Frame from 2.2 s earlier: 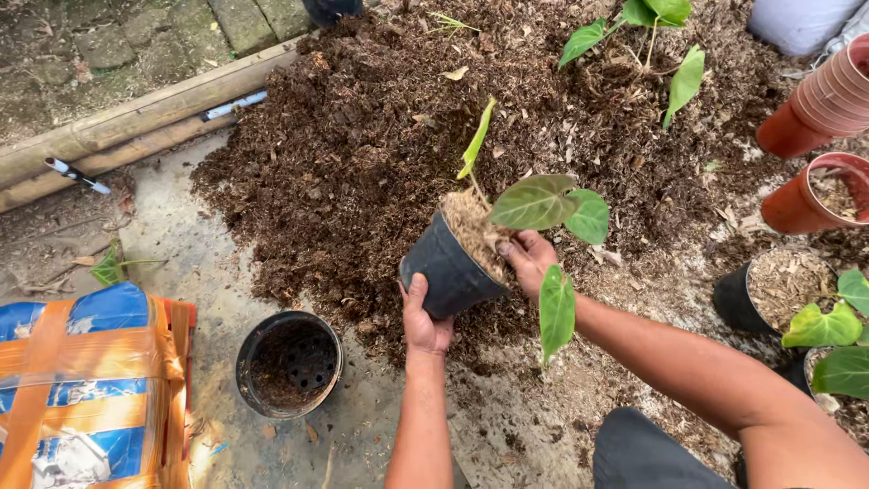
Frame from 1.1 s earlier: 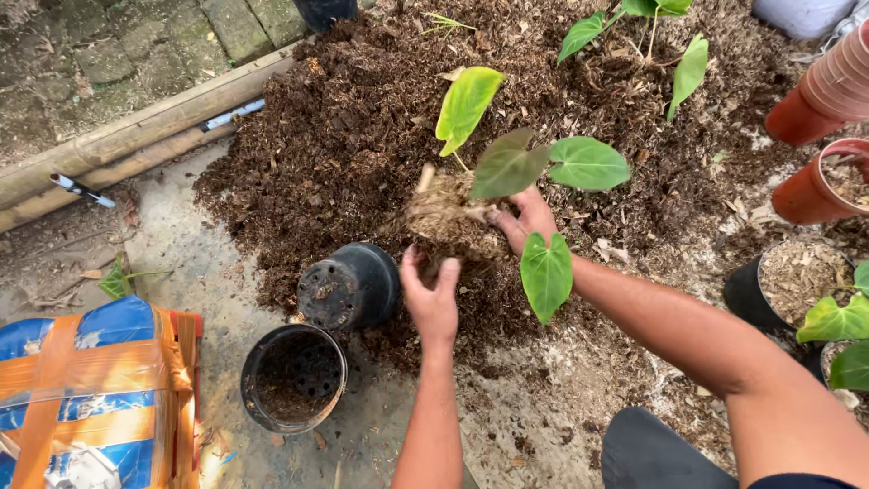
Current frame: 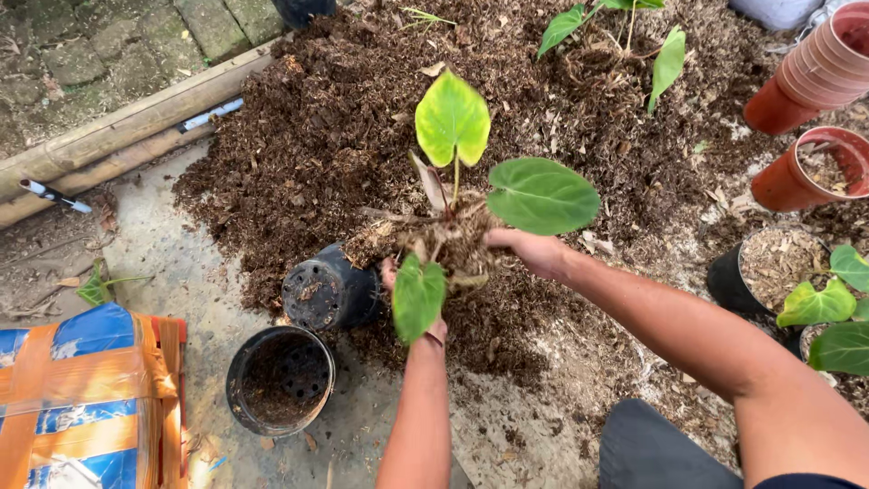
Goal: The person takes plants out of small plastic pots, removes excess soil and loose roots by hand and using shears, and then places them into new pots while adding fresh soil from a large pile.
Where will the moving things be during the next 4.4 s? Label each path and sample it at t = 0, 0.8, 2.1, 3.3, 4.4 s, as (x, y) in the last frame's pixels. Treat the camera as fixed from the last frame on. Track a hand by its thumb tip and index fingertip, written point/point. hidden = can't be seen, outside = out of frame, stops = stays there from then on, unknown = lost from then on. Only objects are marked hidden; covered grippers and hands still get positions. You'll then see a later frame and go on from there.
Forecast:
plant with heart-shaped leaves and roots: (455, 217) (441, 252) (453, 248) (472, 265) (459, 276)
left hand: (410, 261)/(389, 261) (458, 275)/(429, 250) (462, 272)/(442, 263) (477, 280)/(472, 268) (486, 295)/(478, 272)
right hand: (487, 245)/(487, 220) (479, 265)/(476, 248) (501, 313)/(470, 282) (493, 270)/(489, 270) (493, 272)/(486, 271)

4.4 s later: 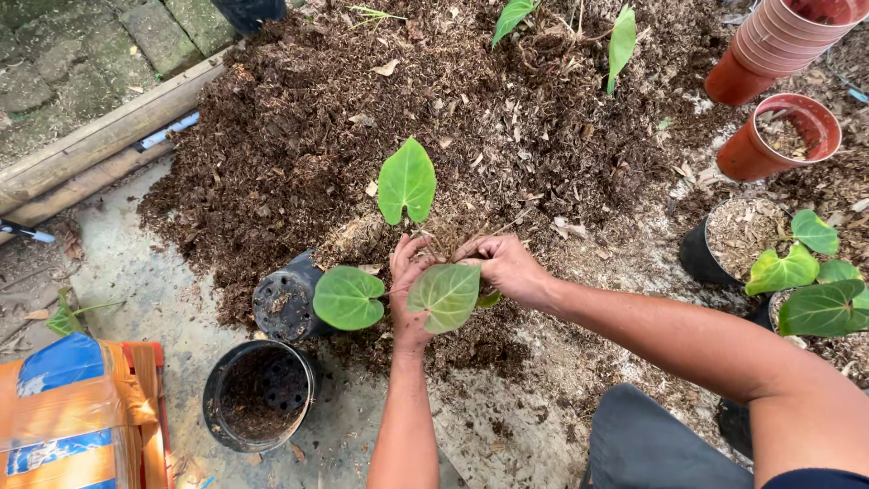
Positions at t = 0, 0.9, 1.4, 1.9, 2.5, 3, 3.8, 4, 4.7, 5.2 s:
plant with heart-shaped leaves and roots: (428, 269) (438, 263) (432, 269) (430, 268) (421, 259) (420, 237) (402, 107) (365, 107) (360, 110) (553, 194)
pale green leaf cutting: hidden hidden hidden hidden (483, 172) (501, 157) (496, 203) (398, 282) (220, 210) hidden
left hand: (455, 286)/(446, 263) (461, 288)/(460, 266) (469, 279)/(452, 265) (466, 282)/(456, 268) (460, 276)/(447, 265) (433, 220)/(429, 223) (402, 107)/(403, 95) (381, 108)/(367, 100) (366, 111)/(358, 109) (560, 191)/(552, 180)
right hand: (462, 262)/(456, 261) (466, 274)/(462, 275) (462, 267)/(459, 268) (466, 262)/(466, 274) (499, 233)/(501, 252) (534, 201)/(520, 213) (514, 221)/(509, 243) (429, 311)/(439, 323) (205, 292)/(158, 262) (661, 349)/(658, 331)

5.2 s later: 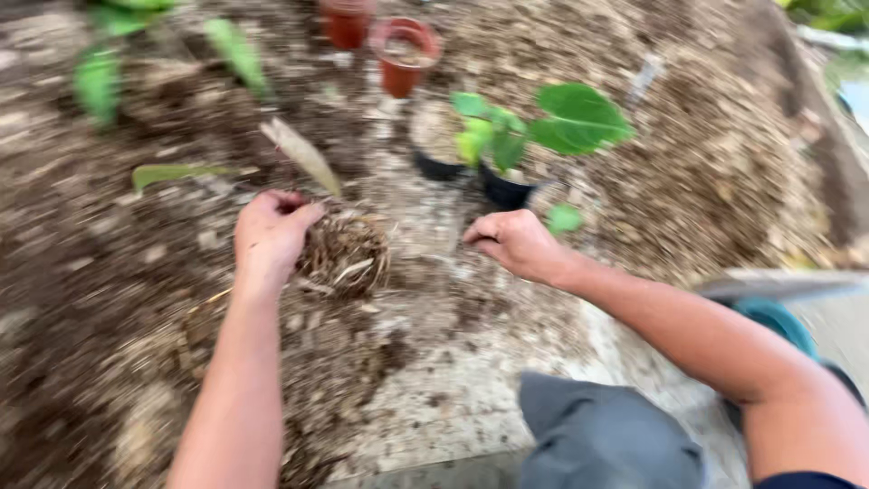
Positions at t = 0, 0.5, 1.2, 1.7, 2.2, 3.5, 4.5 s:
plant with heart-shaped leaves and roots: (315, 217) (418, 254) (403, 258) (275, 272) (215, 330) (225, 401) (211, 346)
left hand: (317, 211)/(302, 207) (424, 270)/(419, 261) (414, 263)/(412, 246) (284, 310)/(251, 293) outside outside (293, 437)/(288, 423)
right hand: (479, 252)/(468, 243) (675, 375)/(666, 366) (502, 274)/(491, 251) (305, 297)/(299, 272) (235, 357)/(229, 327) (257, 410)/(244, 374) (277, 309)/(268, 282)

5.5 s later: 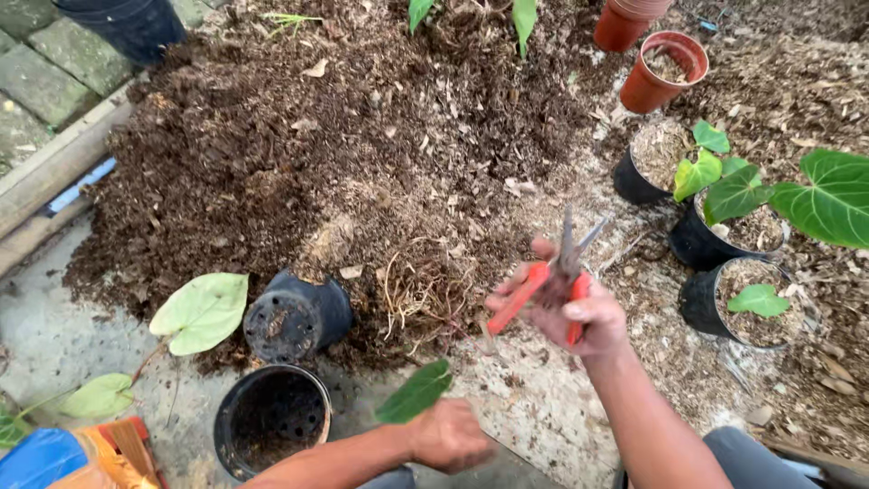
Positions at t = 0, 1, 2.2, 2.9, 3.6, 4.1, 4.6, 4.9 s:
plant with heart-shaped leaves and roots: (421, 333) (382, 204) (407, 227) (401, 232) (424, 236) (433, 239) (409, 217) (384, 202)
red-handled shears: (557, 278) (455, 273) (432, 285) (443, 293) (452, 294) (443, 293) (480, 381) (480, 381)
left hand: (475, 452)/(474, 444) (377, 202)/(376, 194) (409, 231)/(399, 213) (413, 237)/(399, 214) (437, 254)/(431, 236) (436, 253)/(436, 235) (416, 215)/(412, 198) (391, 197)/(379, 177)
right hand: (570, 313)/(536, 249) (472, 290)/(454, 275) (451, 309)/(442, 303) (467, 306)/(447, 301) (479, 302)/(471, 317) (450, 305)/(456, 315) (463, 308)/(471, 298) (481, 261)/(479, 252)

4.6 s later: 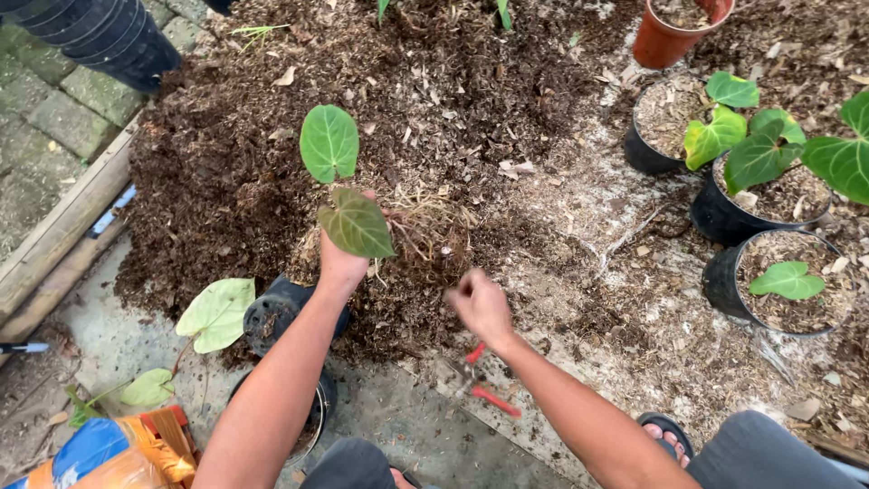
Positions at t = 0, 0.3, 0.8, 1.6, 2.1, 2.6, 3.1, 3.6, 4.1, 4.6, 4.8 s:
plant with heart-shaped leaves and roots: (373, 217) (344, 206) (181, 174) (278, 208) (333, 196) (334, 174) (457, 108) (591, 34) (539, 46) (545, 57) (572, 62)
clump of brown roots: (434, 251) (440, 252) (510, 200) (368, 96) (119, 283) (155, 361) stops
left hand: (378, 215)/(376, 198) (348, 201)/(336, 182) (183, 166)/(164, 156) (279, 222)/(271, 209) (342, 212)/(337, 208) (331, 174)/(319, 163) (376, 159)/(380, 139) (457, 230)/(452, 201) (455, 258)/(451, 235) (464, 277)/(458, 247) (483, 276)/(478, 248)
right hand: (449, 301)/(459, 289) (465, 252)/(462, 243) (538, 202)/(543, 193) (325, 117)/(325, 93) outside (397, 182)/(399, 170) (434, 126)/(432, 116) (572, 33)/(576, 34) (546, 29)/(548, 51) (533, 71)/(549, 62) (540, 95)/(560, 76)

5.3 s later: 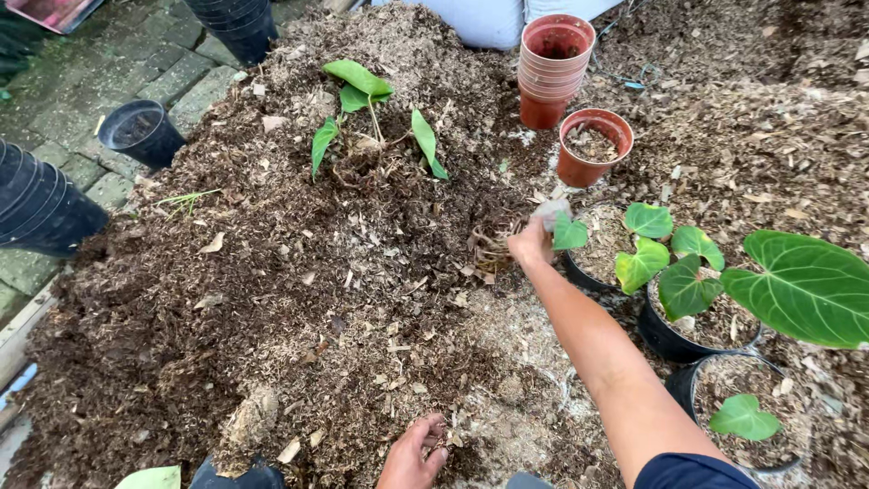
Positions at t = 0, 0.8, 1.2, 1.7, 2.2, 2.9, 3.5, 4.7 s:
plant with heart-shaped leaves and roots: (523, 234) (501, 183) (530, 192) stops
black plastic pot: (234, 478) (234, 478) (234, 478) (234, 478) outside (231, 430) (235, 466) outside
black pot with green and yellow leafed plant: (604, 254) (604, 254) (604, 254) (604, 254) (406, 360) (382, 403) (382, 403) (375, 394)
left hand: (446, 454)/(442, 416) (456, 449)/(451, 411) (451, 454)/(446, 418) (405, 408)/(398, 380) outside outside outside outside/(244, 478)
right hand: (511, 236)/(530, 224) (510, 219)/(518, 182) (516, 234)/(531, 206) (593, 269)/(571, 267) (452, 371)/(446, 363) (235, 468)/(247, 429) (249, 438)/(237, 455) (387, 411)/(387, 395)

